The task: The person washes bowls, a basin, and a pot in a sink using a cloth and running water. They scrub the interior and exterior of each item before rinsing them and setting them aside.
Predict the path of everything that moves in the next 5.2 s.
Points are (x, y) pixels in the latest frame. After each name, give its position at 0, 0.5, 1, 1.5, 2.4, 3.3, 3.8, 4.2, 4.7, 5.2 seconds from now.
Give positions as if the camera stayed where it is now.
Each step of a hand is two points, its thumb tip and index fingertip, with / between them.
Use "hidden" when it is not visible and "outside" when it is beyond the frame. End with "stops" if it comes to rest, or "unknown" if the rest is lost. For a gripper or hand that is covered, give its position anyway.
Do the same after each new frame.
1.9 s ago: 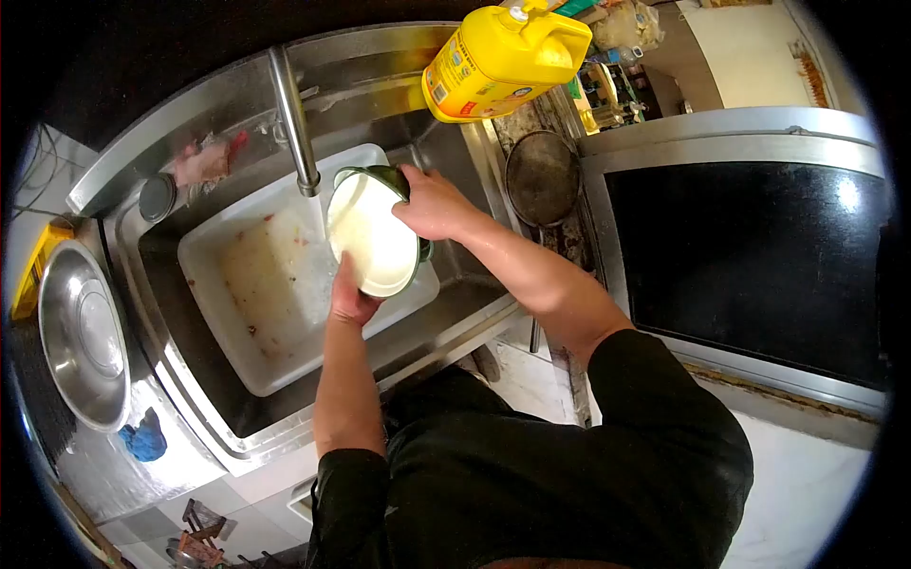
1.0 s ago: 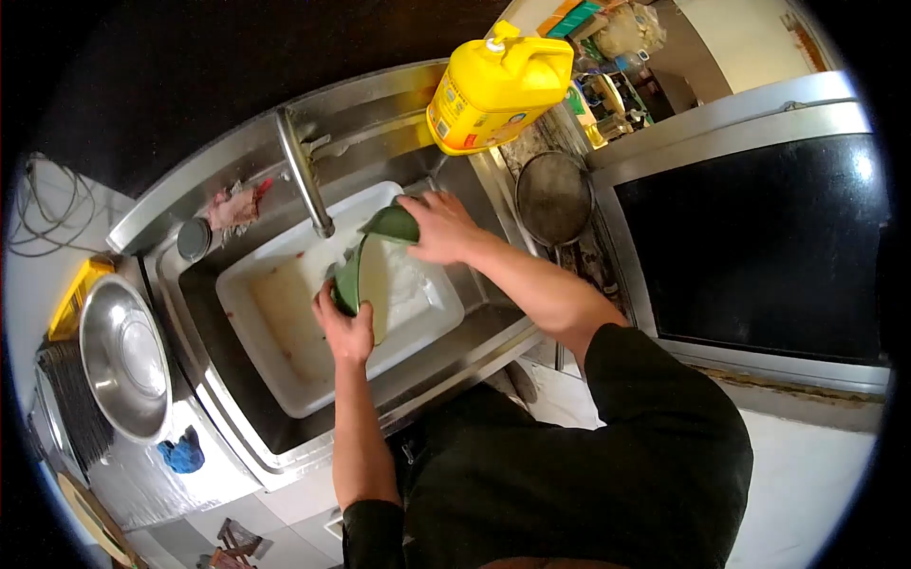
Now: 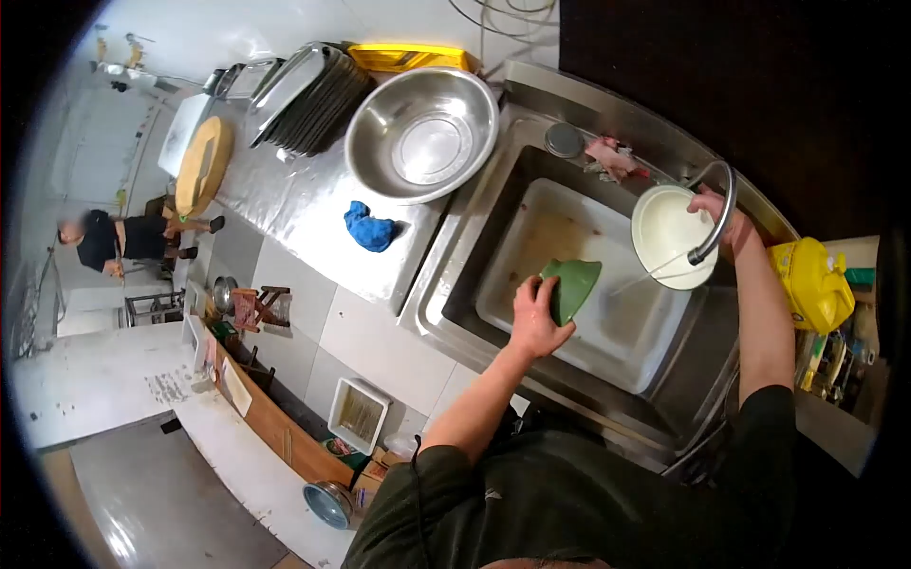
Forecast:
green bowl with cream interior: (673, 236) (653, 293) (658, 340) (619, 341) (516, 315) (388, 265) (377, 256) (364, 255) stops
green bowl with cream interior: (572, 287) (585, 291) (529, 285) (382, 252) (379, 258) (376, 280) (376, 280) (376, 280) (376, 280) hidden
blue cloth: (369, 228) (369, 228) (369, 228) (369, 228) (369, 228) (299, 192) (325, 213) (533, 280) (690, 310) (761, 265)
left hand: (567, 321)/(553, 277) (575, 331)/(581, 284) (484, 304)/(488, 288) (350, 284)/(362, 278) (338, 243)/(348, 243) (287, 194)/(289, 195) (288, 217)/(291, 212) (501, 266)/(508, 264) (698, 285)/(715, 297) (769, 241)/(780, 250)
right hand: (692, 204)/(690, 191) (655, 317)/(670, 272) (688, 356)/(683, 347) (647, 371)/(645, 360) (553, 341)/(545, 331) (407, 261)/(414, 265) (395, 243)/(407, 248) (542, 292)/(546, 283) (844, 299)/(850, 296) (834, 242)/(833, 238)

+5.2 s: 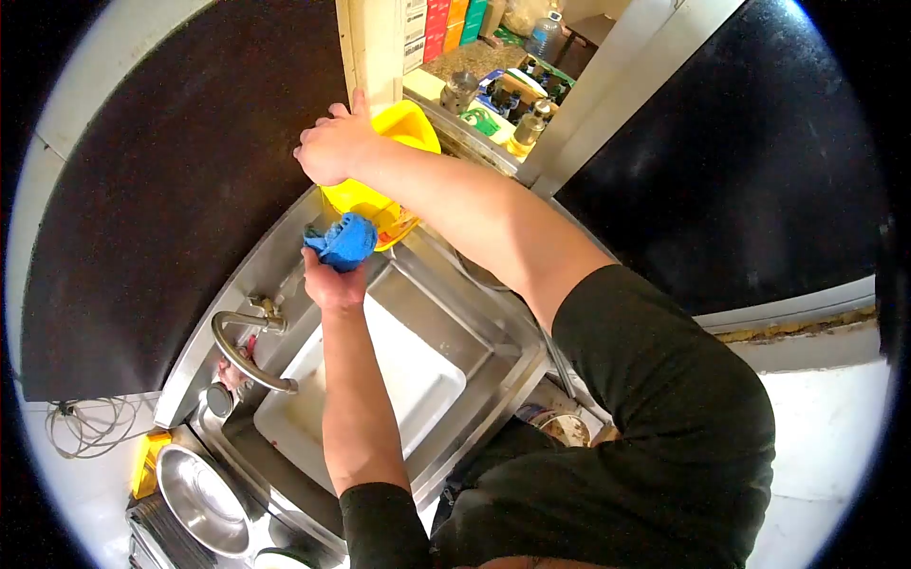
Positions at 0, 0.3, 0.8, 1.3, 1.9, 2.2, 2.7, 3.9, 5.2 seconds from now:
blue cloth: (343, 242) (342, 298) (320, 394) (305, 451) (270, 568) outside (288, 568) stops
shallow steel basin: (205, 499) (205, 499) (205, 499) (205, 499) (205, 499) (205, 499) (205, 503) (221, 466) outside
left hand: (305, 247)/(322, 224) (304, 299)/(314, 280) (332, 413)/(316, 399) (310, 489)/(297, 466) outside outside outside (305, 552)/(299, 539) outside
right hand: (306, 155)/(314, 142) (332, 252)/(321, 231) (325, 399)/(321, 407) (303, 475)/(302, 479) outside (242, 526)/(255, 526) (233, 498)/(233, 487) (246, 457)/(244, 445) outside

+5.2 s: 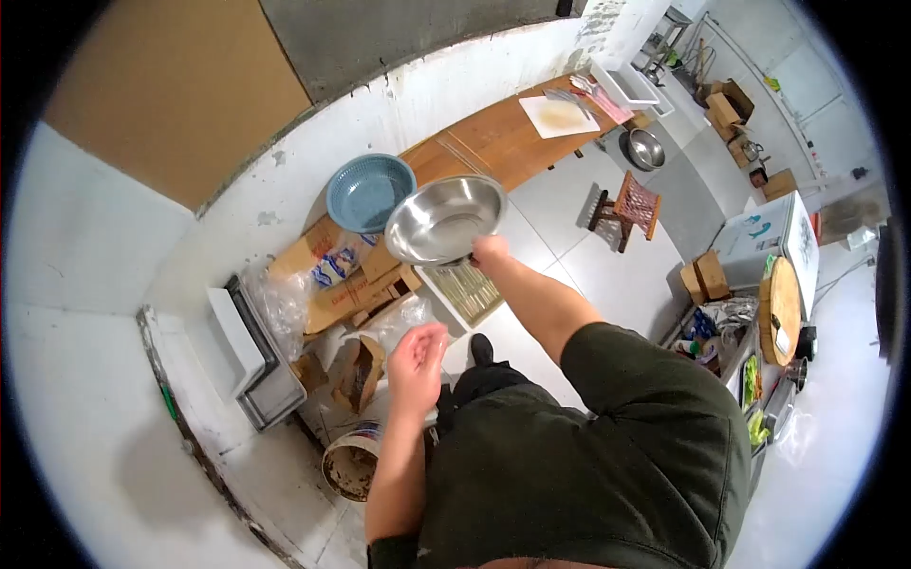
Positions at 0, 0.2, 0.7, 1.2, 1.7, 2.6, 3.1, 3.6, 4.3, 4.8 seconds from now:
shallow steel basin: (446, 219) (399, 195) (369, 195) stops
left hand: (441, 337)/(443, 328) (417, 329)/(418, 323) (423, 290)/(428, 287) (522, 311)/(526, 308) (637, 493)/(631, 493) (663, 533)/(657, 530) (754, 351)/(749, 352) (710, 147)/(704, 150) (592, 138)/(597, 146) (649, 144)/(653, 149)
right hand: (472, 240)/(473, 244) (422, 210)/(422, 214) (492, 288)/(496, 295) (604, 366)/(602, 369) (586, 567)/(583, 565) (646, 566)/(644, 562) (741, 448)/(738, 446) (771, 267)/(767, 269) (724, 180)/(722, 184) (666, 159)/(666, 165)

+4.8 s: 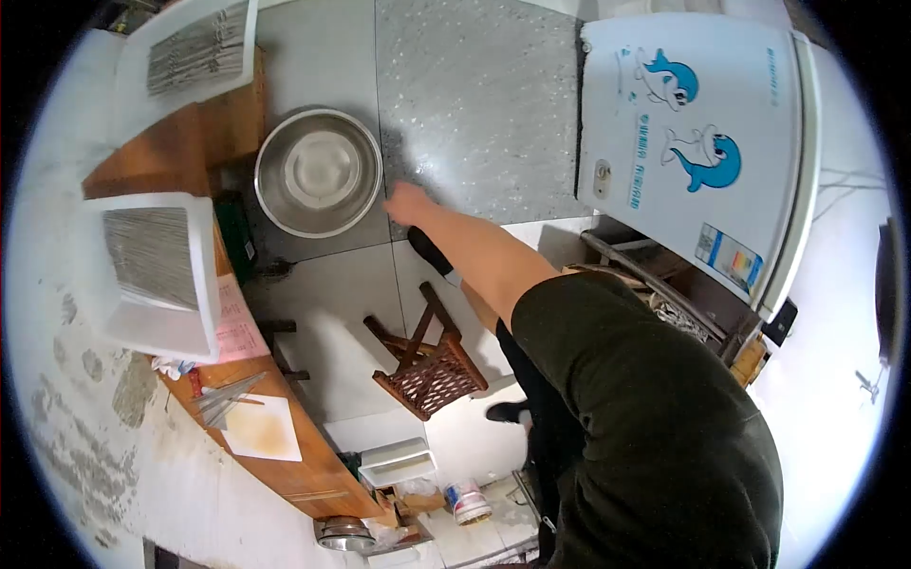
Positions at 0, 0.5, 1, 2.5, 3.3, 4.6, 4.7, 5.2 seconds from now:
large deep steel basin: (319, 172) (324, 173) (346, 246) (485, 561) (609, 530) (628, 499) stops
left hand: (404, 510)/(415, 510) (418, 489)/(429, 488) (453, 504)/(462, 501) (582, 539)/(580, 536) (605, 517)/(607, 511) (608, 524)/(606, 522) (609, 527)/(607, 526) (600, 527)/(599, 523)
right hand: (382, 206)/(393, 198) (372, 188)/(377, 187) (462, 248)/(461, 239) outside (596, 540)/(596, 537) (601, 530)/(600, 525) (603, 534)/(601, 529) (593, 532)/(594, 528)

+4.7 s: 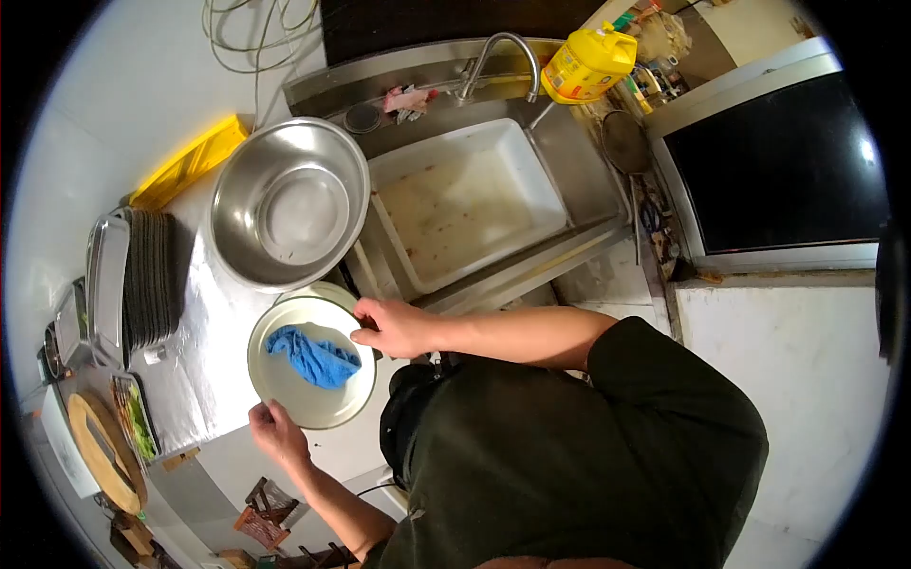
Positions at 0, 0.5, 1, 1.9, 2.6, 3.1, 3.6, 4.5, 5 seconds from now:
green bowl with cream interior: (312, 361) (468, 212) (484, 146) (491, 140) (479, 134) (475, 143) (473, 144) (479, 144) (510, 175)
blue cloth: (315, 357) (467, 212) (483, 147) (491, 143) (477, 135) (472, 145) (472, 146) (477, 145) (508, 178)
left hand: (271, 401)/(274, 406) (433, 237)/(424, 235) (479, 166)/(466, 163) (486, 159)/(475, 155) (476, 153)/(464, 150) (471, 164)/(458, 160) (467, 166)/(461, 165) (468, 165)/(463, 166) (498, 186)/(478, 199)
right hand: (356, 337)/(363, 322) (517, 190)/(506, 186) (494, 67)/(496, 79) (483, 69)/(485, 77) (476, 72)/(476, 79) (477, 68)/(482, 82) (473, 70)/(478, 78) (493, 77)/(487, 85) (547, 176)/(524, 175)

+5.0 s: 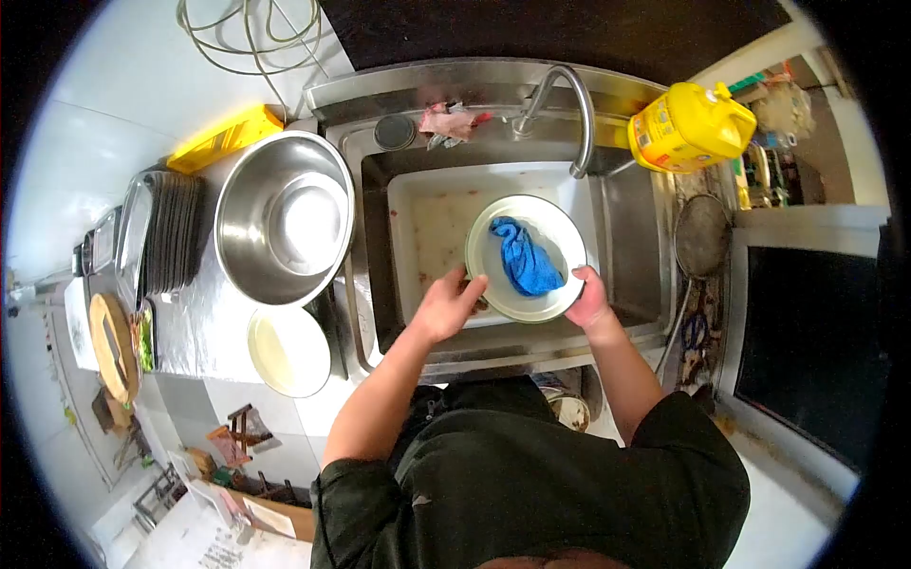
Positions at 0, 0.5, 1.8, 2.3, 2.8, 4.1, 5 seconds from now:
green bowl with cream interior: (525, 257) (519, 314) (364, 253) (282, 229) (264, 213) (261, 218) (246, 214)
green bowl with cream interior: (289, 350) (299, 339) (291, 217) (263, 288) stops
blue cloth: (524, 259) (515, 321) (373, 255) (309, 225) (284, 243) (259, 200) (266, 219)
left hand: (486, 282)/(470, 280) (254, 343)/(247, 336) (268, 243)/(260, 239) (320, 241)/(301, 192) (289, 244)/(283, 218) (266, 200)/(232, 175) (215, 245)/(242, 227)
right hand: (575, 268)/(551, 256) (554, 367)/(547, 330) (425, 286)/(417, 255) (315, 256)/(322, 227) (295, 200)/(304, 189) (275, 218)/(290, 199) (276, 200)/(281, 202)

